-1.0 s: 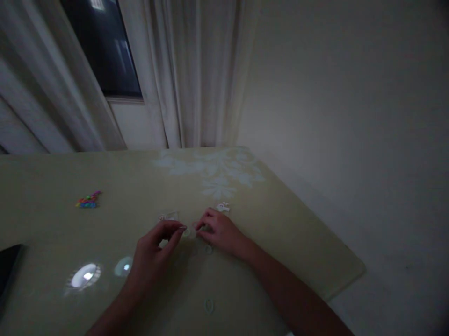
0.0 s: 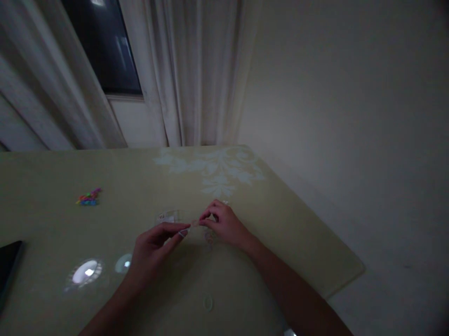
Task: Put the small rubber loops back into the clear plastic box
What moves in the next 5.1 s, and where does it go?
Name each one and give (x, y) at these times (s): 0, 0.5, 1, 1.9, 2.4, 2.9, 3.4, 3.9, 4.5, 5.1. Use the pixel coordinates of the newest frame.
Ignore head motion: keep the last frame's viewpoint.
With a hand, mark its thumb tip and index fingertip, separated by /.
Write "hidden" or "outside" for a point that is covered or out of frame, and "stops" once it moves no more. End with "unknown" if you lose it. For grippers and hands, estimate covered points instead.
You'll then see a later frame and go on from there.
bunch of light blue rubber loops: (182, 232) (180, 233) (183, 233) (176, 229) (179, 232) (177, 233) (181, 236) (178, 233) (174, 230) (187, 240)
left hand: (185, 232)/(185, 230) (184, 231)/(181, 229) (185, 228)/(183, 233) (180, 227)/(175, 227) (181, 230)/(178, 231) (180, 230)/(177, 231) (184, 234)/(185, 232) (181, 231)/(181, 230) (176, 230)/(179, 223) (189, 239)/(190, 241)
right hand: (198, 223)/(199, 222) (205, 233)/(206, 233) (198, 229)/(199, 226) (186, 243)/(186, 238) (190, 235)/(186, 230) (184, 262)/(188, 254) (191, 230)/(194, 232) (203, 250)/(203, 245) (198, 254)/(200, 248) (186, 244)/(195, 239)

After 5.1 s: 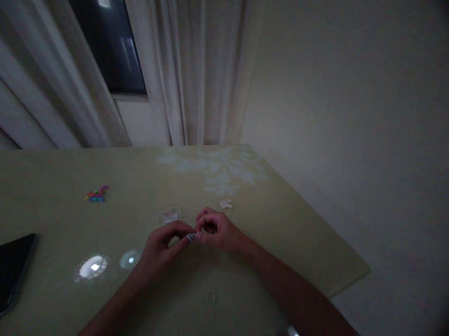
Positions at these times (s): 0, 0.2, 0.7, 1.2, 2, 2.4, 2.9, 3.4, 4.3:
light blue rubber loop: (212, 298) (212, 298) (212, 298) (212, 298) (211, 296) (198, 256) (196, 237) hidden hidden
bunch of light blue rubber loops: (191, 237) (186, 232) (181, 226) (189, 231) (180, 225) (185, 235) (191, 240) (188, 233) (190, 236)
left hand: (192, 236)/(194, 238) (188, 230)/(187, 230) (183, 225)/(184, 222) (188, 229)/(193, 225) (180, 225)/(181, 221) (184, 233)/(187, 231) (193, 238)/(194, 241) (191, 234)/(190, 233) (190, 234)/(192, 233)
right hand: (190, 240)/(198, 236) (197, 227)/(196, 227) (195, 233)/(194, 231) (191, 225)/(194, 230) (209, 296)/(208, 290) (201, 264)/(200, 258) (196, 241)/(198, 237) (220, 227)/(219, 228) (220, 214)/(220, 216)

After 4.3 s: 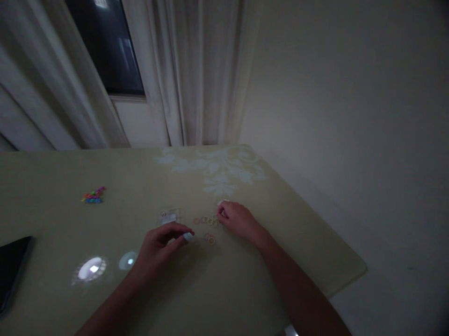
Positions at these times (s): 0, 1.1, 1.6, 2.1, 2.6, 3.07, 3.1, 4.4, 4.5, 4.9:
bunch of light blue rubber loops: (188, 237) (190, 240) (185, 236) (177, 232) (169, 228) (162, 225) stops
bunch of yellow rubber loops: (211, 221) (211, 221) (211, 221) (211, 221) (211, 221) (211, 221) (210, 223) (200, 225) stops
left hand: (188, 235)/(190, 234) (190, 238)/(193, 239) (185, 233)/(186, 234) (152, 229)/(168, 226) (150, 230)/(170, 222) (175, 241)/(191, 237) (177, 242)/(191, 240) (188, 235)/(199, 234) (196, 242)/(205, 239) (198, 246)/(201, 250)
right hand: (218, 215)/(219, 216) (203, 225)/(205, 226) (191, 233)/(195, 235) (204, 211)/(206, 213) (217, 220)/(215, 221) (214, 221)/(215, 221) (213, 221)/(213, 221) (199, 225)/(204, 225) stops

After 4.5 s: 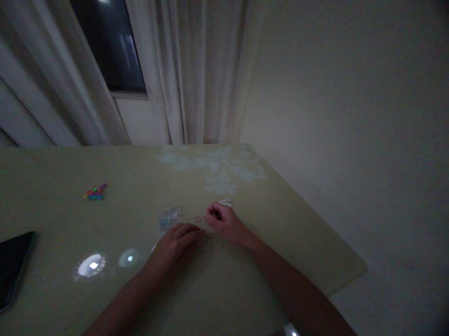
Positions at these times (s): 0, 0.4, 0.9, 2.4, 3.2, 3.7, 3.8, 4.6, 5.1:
bunch of yellow rubber loops: (206, 219) (204, 219) (201, 221) (194, 230) (191, 229) (193, 236) (193, 235) (192, 231) (194, 237)
left hand: (197, 239)/(206, 236) (199, 243)/(202, 247) (191, 231)/(198, 230) (191, 231)/(195, 226) (192, 229)/(191, 230) (191, 234)/(194, 237) (192, 233)/(195, 230) (190, 231)/(192, 230) (191, 235)/(195, 236)
right hand: (203, 218)/(208, 219) (202, 220)/(207, 220) (200, 223)/(204, 224) (197, 225)/(199, 229) (218, 226)/(217, 226) (197, 235)/(200, 235) (195, 236)/(198, 237) (215, 242)/(215, 240) (203, 231)/(205, 230)

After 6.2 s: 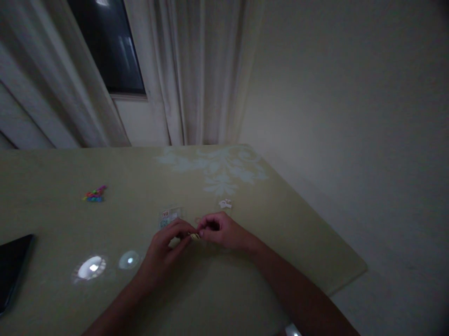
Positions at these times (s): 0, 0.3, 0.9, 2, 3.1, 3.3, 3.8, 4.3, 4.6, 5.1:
bunch of yellow rubber loops: (194, 236) (193, 233) (193, 232) (163, 215) (174, 222) (175, 223) (173, 223) (173, 223) (173, 223) hidden
left hand: (192, 235)/(196, 236) (190, 233)/(193, 231) (190, 232)/(193, 231) (159, 215)/(164, 215) (167, 229)/(177, 218) (167, 230)/(178, 219) (167, 228)/(178, 215) (189, 239)/(195, 245) (186, 239)/(190, 245) (188, 231)/(192, 232)
right hand: (197, 237)/(198, 236) (194, 233)/(197, 232) (187, 243)/(194, 230) (206, 221)/(207, 217) (204, 221)/(202, 220) (204, 222)/(202, 221) (203, 222)/(203, 223) (197, 222)/(198, 221) (199, 222)/(201, 223) (200, 221)/(203, 223)

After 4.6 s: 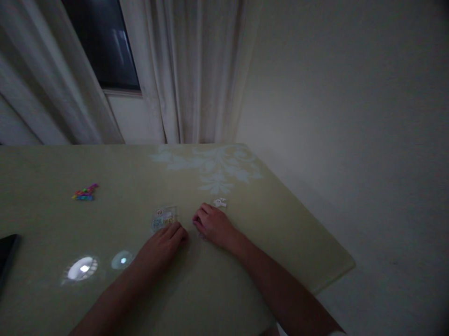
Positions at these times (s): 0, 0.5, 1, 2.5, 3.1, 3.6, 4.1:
bunch of pink rubber loops: (204, 236) (204, 236) (191, 229) (195, 237) (193, 241) (187, 234) (186, 235)
left hand: (181, 237)/(184, 244) (182, 230)/(187, 230) (187, 231)/(188, 232) (186, 236)/(198, 234) (187, 239)/(196, 239) (186, 234)/(187, 237) (185, 233)/(188, 233)
right hand: (194, 221)/(195, 222) (194, 219)/(197, 222) (190, 228)/(192, 231) (191, 243)/(195, 241) (193, 243)/(195, 245) (193, 231)/(192, 230) (185, 237)/(193, 233)

